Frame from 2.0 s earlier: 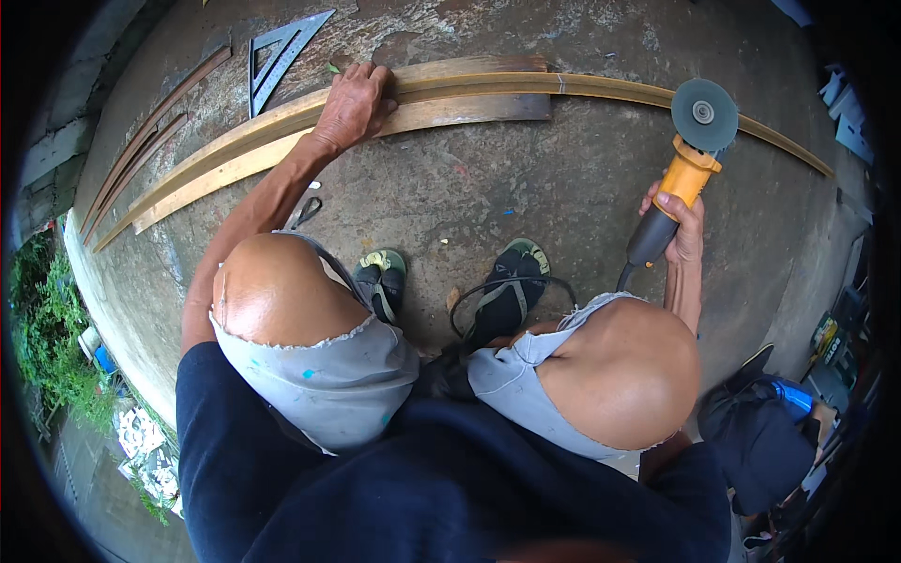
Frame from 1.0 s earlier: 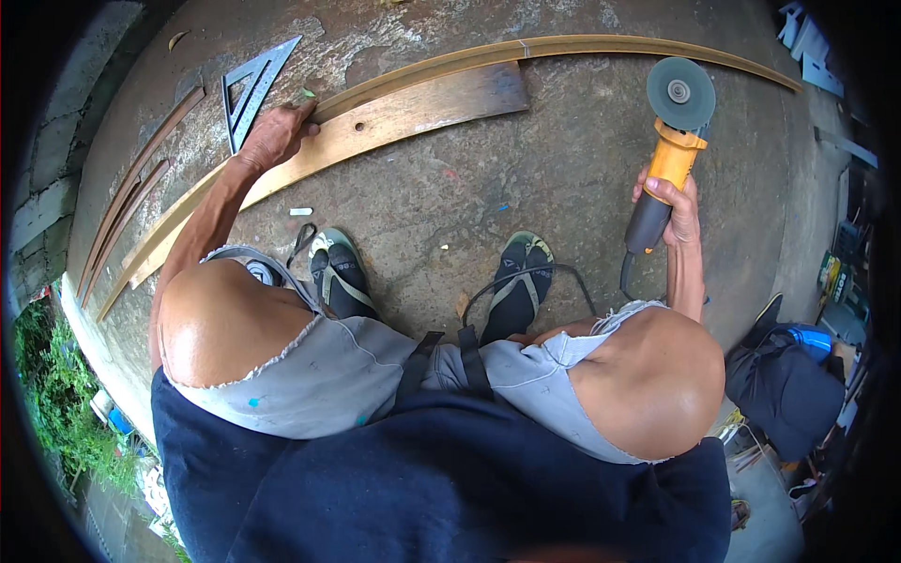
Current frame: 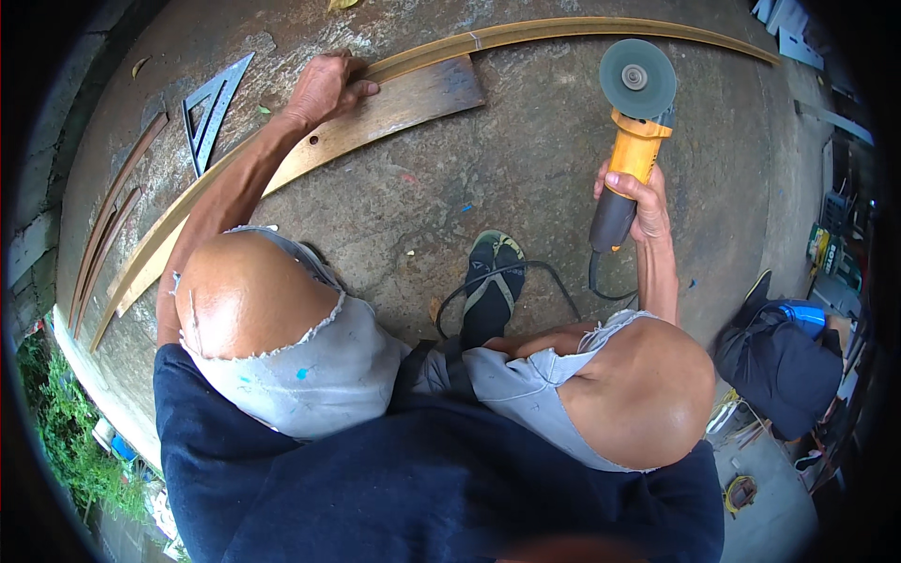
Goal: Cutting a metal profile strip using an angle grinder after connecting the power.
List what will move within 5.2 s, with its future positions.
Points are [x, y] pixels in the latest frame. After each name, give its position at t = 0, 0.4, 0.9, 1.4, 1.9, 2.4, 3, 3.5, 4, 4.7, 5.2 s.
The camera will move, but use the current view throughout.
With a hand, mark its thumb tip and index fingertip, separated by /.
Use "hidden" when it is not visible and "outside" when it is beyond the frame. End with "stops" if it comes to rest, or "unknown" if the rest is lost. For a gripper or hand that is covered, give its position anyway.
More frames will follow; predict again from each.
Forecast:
yellow and black angle grinder: [632, 152] [631, 154] [606, 141] [592, 124] [565, 106] [558, 104] stops
long yellowish metal profile strip: [396, 63] [405, 64] [411, 79] [403, 77] [414, 77] stops
left hand: [375, 90]/[363, 66] [375, 92]/[362, 76] [384, 103]/[376, 82] [381, 99]/[381, 74] [362, 106]/[366, 71] [362, 108]/[374, 80] stops
right hand: [614, 175]/[610, 161] [611, 179]/[610, 163] [587, 166]/[591, 149] [573, 147]/[579, 134] [546, 136]/[560, 113] [537, 134]/[553, 113] stops

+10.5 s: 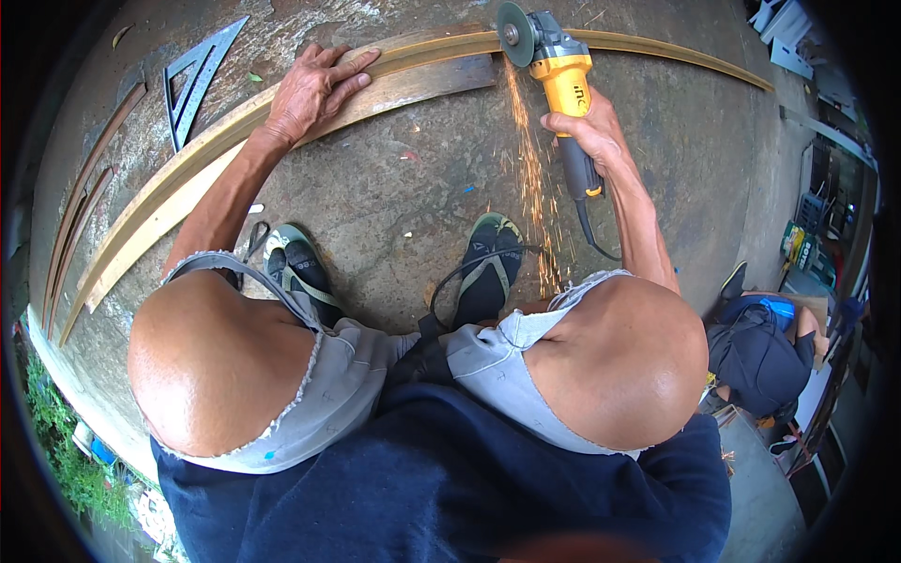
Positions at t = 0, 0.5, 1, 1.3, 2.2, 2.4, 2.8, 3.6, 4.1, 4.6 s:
yellow and black angle grinder: [565, 90] [563, 86] [564, 86] [564, 88] [563, 91] [566, 90] [596, 98] [607, 119] [570, 102] [567, 99]
left hand: [364, 79]/[376, 50] [363, 80]/[374, 51] [364, 80]/[375, 51] [363, 80]/[375, 51] [362, 82]/[359, 44] [362, 80]/[352, 41] [356, 92]/[348, 49] [349, 94]/[345, 54] [391, 70]/[367, 39] [397, 73]/[371, 30]
right hand: [546, 120]/[559, 101] [544, 115]/[556, 97] [543, 116]/[555, 98] [545, 119]/[557, 99] [544, 123]/[557, 104] [544, 121]/[558, 101] [570, 119]/[583, 102] [583, 150]/[597, 131] [551, 134]/[562, 114] [548, 130]/[559, 110]

